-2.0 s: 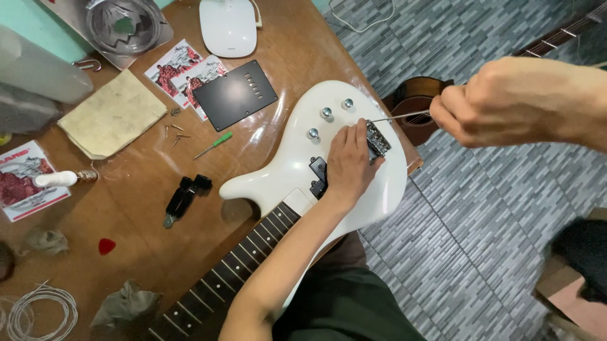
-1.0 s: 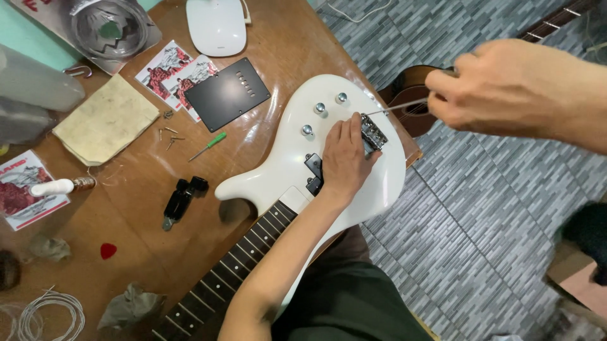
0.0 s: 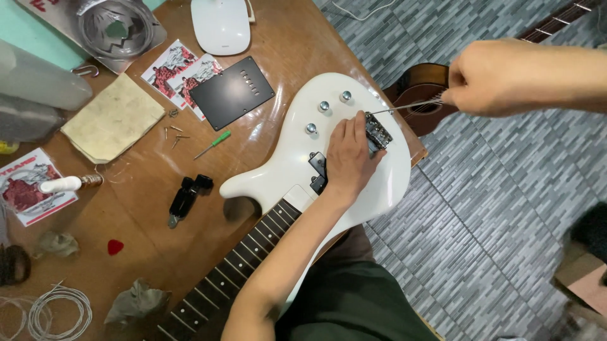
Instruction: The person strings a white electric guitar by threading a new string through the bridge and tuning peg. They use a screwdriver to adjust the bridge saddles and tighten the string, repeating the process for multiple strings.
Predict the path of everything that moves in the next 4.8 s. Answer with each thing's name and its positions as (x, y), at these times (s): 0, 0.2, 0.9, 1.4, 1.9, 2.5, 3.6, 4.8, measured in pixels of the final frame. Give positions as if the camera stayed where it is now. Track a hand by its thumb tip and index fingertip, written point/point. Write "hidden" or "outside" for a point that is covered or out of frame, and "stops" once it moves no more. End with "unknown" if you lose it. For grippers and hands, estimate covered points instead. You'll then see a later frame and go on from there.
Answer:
long screwdriver with dark red handle: (434, 101) (425, 98) (406, 166) (396, 200) (399, 209) (403, 213) (425, 244) (557, 148)
small metal screw: (182, 136) (182, 136) (182, 136) (182, 136) (182, 136) hidden (338, 202) (412, 137)
left hand: (384, 151)/(360, 113) (382, 150)/(359, 112) (394, 162)/(359, 113) (177, 145)/(163, 133) (171, 152)/(169, 153) (177, 136)/(178, 139) (329, 209)/(333, 202) (408, 136)/(420, 136)
right hand: (444, 96)/(466, 108) (455, 99)/(477, 93) unknown

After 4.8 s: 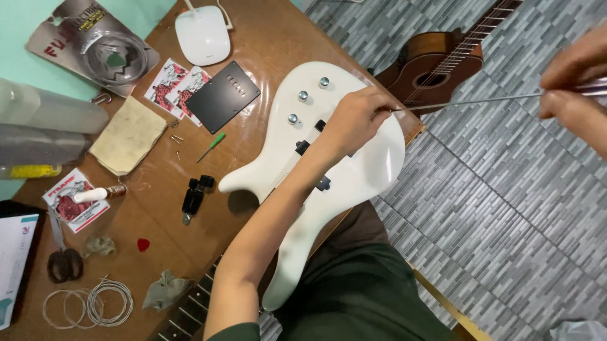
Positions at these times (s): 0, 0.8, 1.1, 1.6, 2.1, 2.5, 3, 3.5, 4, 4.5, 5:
long screwdriver with dark red handle: (517, 97) (447, 87) (443, 87) (437, 88) (440, 85) (440, 89) (452, 86) (451, 86) (446, 90) (435, 88) (437, 95)
small metal screw: (393, 111) (380, 116) (379, 119) (377, 121) hidden hidden hidden hidden hidden hidden hidden
left hand: (386, 110)/(399, 108) (376, 118)/(381, 117) (375, 122)/(380, 120) (372, 120)/(381, 112) (365, 134)/(369, 110) (377, 132)/(375, 107) (372, 119)/(368, 118) (370, 122)/(368, 123) (369, 122)/(368, 121) (371, 122)/(373, 119) (374, 138)/(376, 108)
right hand: (547, 92)/(547, 76) (462, 80)/(469, 73) (458, 79)/(466, 73) (446, 82)/(455, 76) (457, 78)/(463, 69) (458, 83)/(462, 76) (470, 78)/(472, 79) (468, 78)/(468, 78) (461, 82)/(468, 78) (448, 72)/(462, 77) (452, 92)/(461, 88)

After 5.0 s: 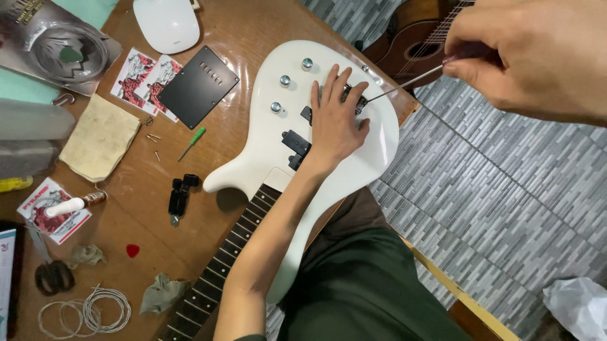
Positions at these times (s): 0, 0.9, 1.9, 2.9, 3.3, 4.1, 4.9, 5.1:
long screwdriver with dark red handle: (432, 71) (436, 76) (440, 86) (439, 73) (433, 69) (456, 79) (443, 69) (439, 71)
left hand: (365, 120)/(364, 87) (361, 113)/(361, 89) (362, 111)/(364, 88) (361, 110)/(364, 88) (360, 108)/(363, 88) stops
right hand: (449, 66)/(459, 60) (496, 72)/(501, 72) (460, 79)/(502, 101) (486, 51)/(498, 53) (475, 68)/(464, 39) (478, 69)/(518, 92) (460, 81)/(478, 63) (484, 82)/(453, 55)

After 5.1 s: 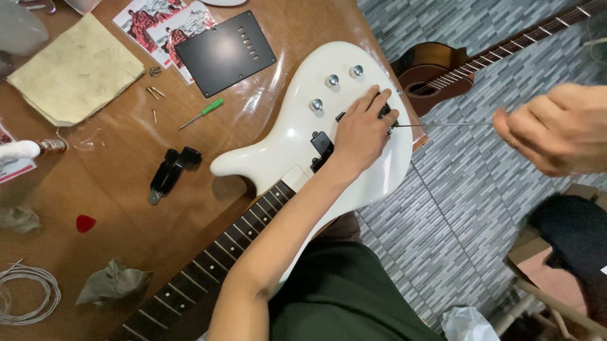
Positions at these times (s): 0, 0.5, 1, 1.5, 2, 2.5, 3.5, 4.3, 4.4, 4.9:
long screwdriver with dark red handle: (479, 124) (481, 125) (482, 137) (469, 126) (478, 130) (476, 137) (476, 128) (470, 132) (472, 137) (495, 150)
left hand: (385, 129)/(394, 114) (381, 131)/(393, 115) (384, 134)/(393, 116) (382, 130)/(393, 114) (379, 127)/(393, 117) (381, 128)/(393, 116) (379, 131)/(393, 117) (382, 133)/(393, 118) (381, 133)/(392, 118) (472, 134)/(445, 150)
right hand: (516, 146)/(496, 115) (527, 132)/(510, 127) (503, 137)/(508, 163) (514, 140)/(488, 118) (536, 129)/(512, 132) (493, 135)/(495, 145) (501, 137)/(511, 121) (525, 127)/(518, 130) (488, 138)/(499, 148) (467, 143)/(493, 141)

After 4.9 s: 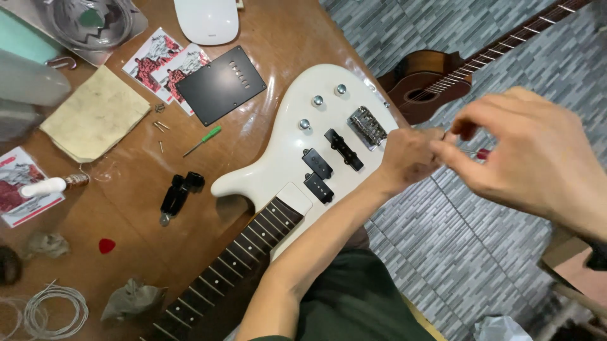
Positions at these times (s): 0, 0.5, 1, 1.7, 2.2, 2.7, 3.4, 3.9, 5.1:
long screwdriver with dark red handle: (471, 152) (462, 138) (466, 141) (457, 140) (463, 150) (464, 152) (461, 158) (459, 142) (465, 145)
left hand: (452, 137)/(431, 154) (455, 128)/(429, 149) (455, 128)/(423, 149) (445, 134)/(418, 147) (453, 137)/(417, 155) (452, 138)/(425, 152) (447, 143)/(415, 160) (401, 159)/(409, 130) (378, 145)/(375, 114)
right hand: (436, 148)/(463, 144) (576, 196)/(563, 151) (572, 198)/(554, 159) (601, 209)/(555, 160) (549, 212)/(546, 182) (543, 139)/(534, 187) (570, 143)/(524, 170) (501, 166)/(471, 134) (485, 147)/(497, 167)

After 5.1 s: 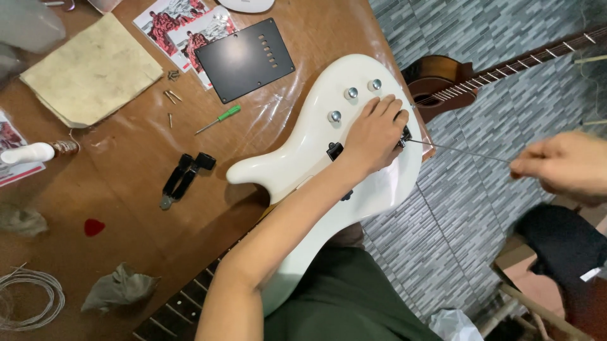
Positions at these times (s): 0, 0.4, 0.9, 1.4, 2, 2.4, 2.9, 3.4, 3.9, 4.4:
left hand: (399, 146)/(403, 114) (400, 154)/(401, 103) (401, 153)/(402, 103) (402, 152)/(402, 101) (401, 150)/(401, 101) (432, 148)/(426, 144) (430, 148)/(419, 146) (424, 142)/(420, 146) (427, 139)/(424, 148) (422, 140)/(432, 150)
right hand: (510, 162)/(516, 183) (514, 166)/(507, 149) (535, 158)/(525, 150) (505, 171)/(533, 159) (507, 159)/(510, 181) (541, 175)/(520, 148) (511, 161)/(515, 171) (529, 162)/(523, 150) (522, 182)/(507, 151) (541, 168)/(514, 163)

